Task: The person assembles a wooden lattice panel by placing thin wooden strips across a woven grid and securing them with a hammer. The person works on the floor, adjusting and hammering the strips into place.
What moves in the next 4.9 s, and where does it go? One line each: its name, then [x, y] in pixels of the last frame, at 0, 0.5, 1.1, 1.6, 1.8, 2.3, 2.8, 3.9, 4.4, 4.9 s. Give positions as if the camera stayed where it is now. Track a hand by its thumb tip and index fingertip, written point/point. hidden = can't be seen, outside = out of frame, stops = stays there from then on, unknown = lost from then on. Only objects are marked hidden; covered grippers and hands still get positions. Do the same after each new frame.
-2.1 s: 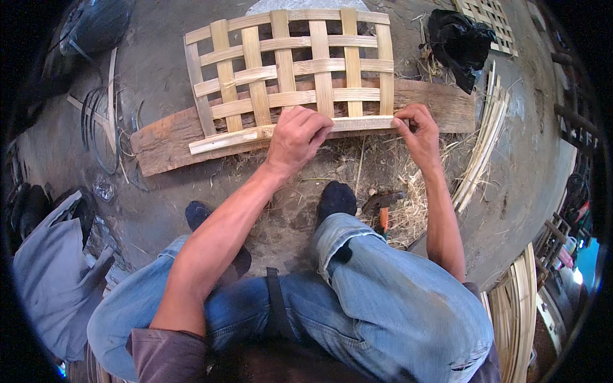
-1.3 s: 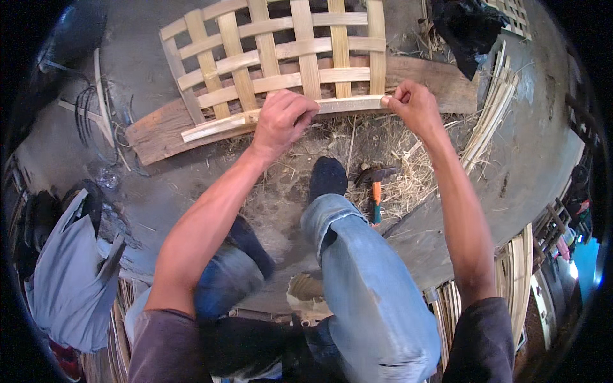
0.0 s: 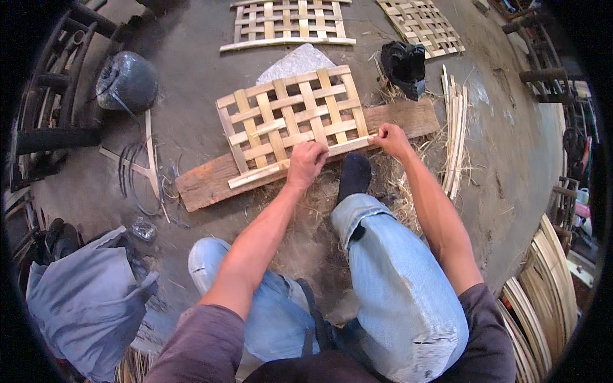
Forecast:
claw hammer with orange and green handle: hidden hidden hidden [387, 217] [406, 200] [486, 118] [371, 151] [372, 173] [374, 175] [366, 174]
right hand: [369, 140]/[383, 140] [369, 138]/[382, 139] [373, 139]/[385, 139] [383, 229]/[391, 225] [388, 236]/[400, 225] [487, 122]/[476, 121] [363, 155]/[357, 151] [362, 174]/[360, 172] [363, 176]/[360, 173] [356, 177]/[355, 176]

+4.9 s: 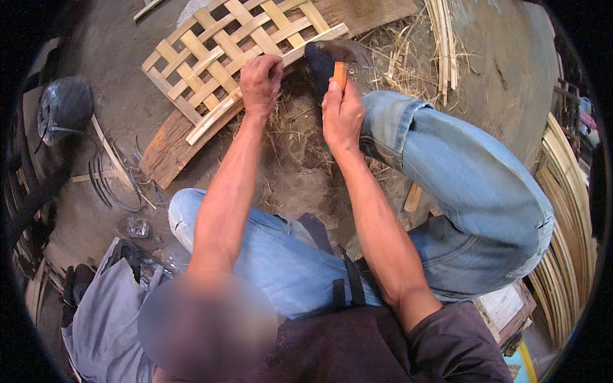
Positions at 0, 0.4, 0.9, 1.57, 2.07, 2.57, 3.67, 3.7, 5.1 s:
claw hammer with orange and green handle: [340, 74] [306, 79] [305, 79] [309, 80] [307, 73] [306, 82] [313, 81] [303, 82] [402, 88]
left hand: [280, 65]/[277, 60] [283, 66]/[272, 53] [286, 66]/[273, 54] [274, 75]/[268, 64] [276, 74]/[269, 68] [276, 76]/[270, 69] [273, 80]/[269, 71] [273, 80]/[269, 70] [269, 78]/[268, 66]
right hand: [330, 82]/[331, 82] [303, 89]/[311, 87] [302, 88]/[311, 88] [307, 91]/[314, 86] [309, 83]/[318, 77] [305, 89]/[314, 81] [302, 86]/[314, 84] [303, 88]/[313, 87] [406, 97]/[412, 91]

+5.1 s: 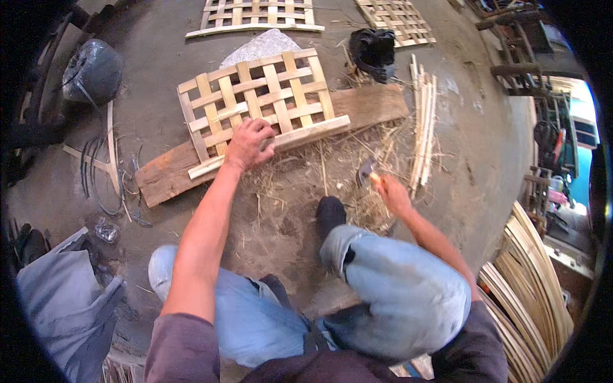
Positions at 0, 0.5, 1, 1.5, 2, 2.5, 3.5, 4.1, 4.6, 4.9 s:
left hand: [268, 146]/[271, 135] [258, 155]/[260, 144] [250, 131]/[251, 125] [237, 113]/[239, 109] [192, 108]/[192, 105] [292, 124]/[289, 118] [374, 190]/[378, 186] [417, 247]/[424, 246] [299, 147]/[294, 128] [295, 144]/[292, 132]
right hand: [377, 186]/[382, 182] [319, 178]/[300, 157] [355, 108]/[355, 101] [354, 51]/[354, 45] [362, 47]/[360, 41] [370, 89]/[375, 82] [352, 147]/[351, 143] [341, 129]/[339, 115] [339, 127]/[339, 117] [339, 129]/[339, 120]

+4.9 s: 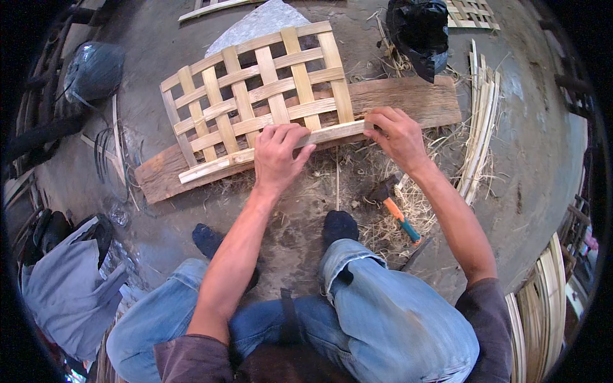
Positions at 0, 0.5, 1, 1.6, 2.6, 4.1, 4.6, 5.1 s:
left hand: [309, 147]/[305, 132] [345, 137]/[342, 123] [344, 135]/[339, 128] [347, 137]/[342, 129] [346, 135]/[343, 125] [346, 130]/[346, 112] stops
right hand: [368, 133]/[370, 121] [369, 132]/[369, 120] [406, 363]/[407, 356] [349, 244]/[344, 230] [357, 128]/[357, 121] stops

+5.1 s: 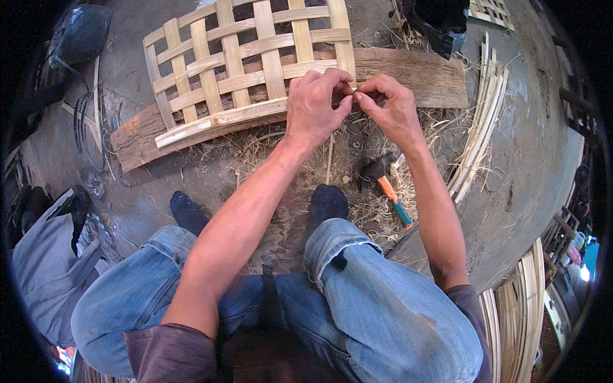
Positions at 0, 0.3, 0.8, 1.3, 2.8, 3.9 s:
claw hammer with orange and green handle: [387, 188] [387, 188] [385, 182] [440, 205] [420, 146] [412, 158]
left hand: [348, 98]/[346, 81] [349, 98]/[350, 80] [349, 98]/[351, 91] [349, 99]/[353, 93] [348, 99]/[350, 89] [338, 98]/[339, 78]
right hand: [357, 97]/[360, 91] [359, 96]/[362, 90] [384, 188]/[391, 177] [433, 196]/[438, 188] [406, 139]/[410, 133] [397, 155]/[401, 145]

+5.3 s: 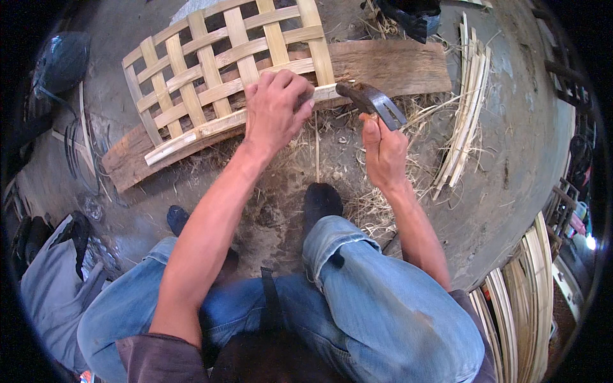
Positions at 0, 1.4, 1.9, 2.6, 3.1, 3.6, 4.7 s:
claw hammer with orange and green handle: [374, 117] [382, 132] [358, 108] [356, 97] [388, 145] [372, 182] [372, 182]
left hand: [309, 103]/[308, 90] [307, 108]/[305, 96] [307, 107]/[304, 95] [311, 104]/[306, 92] [306, 101]/[305, 88] [117, 111]/[119, 108] [154, 106]/[155, 106]
right hand: [368, 121]/[361, 114] [361, 139]/[358, 128] [347, 119]/[348, 113] [350, 106]/[355, 106] [376, 140]/[380, 129] [369, 92]/[377, 79] [309, 31]/[313, 27]

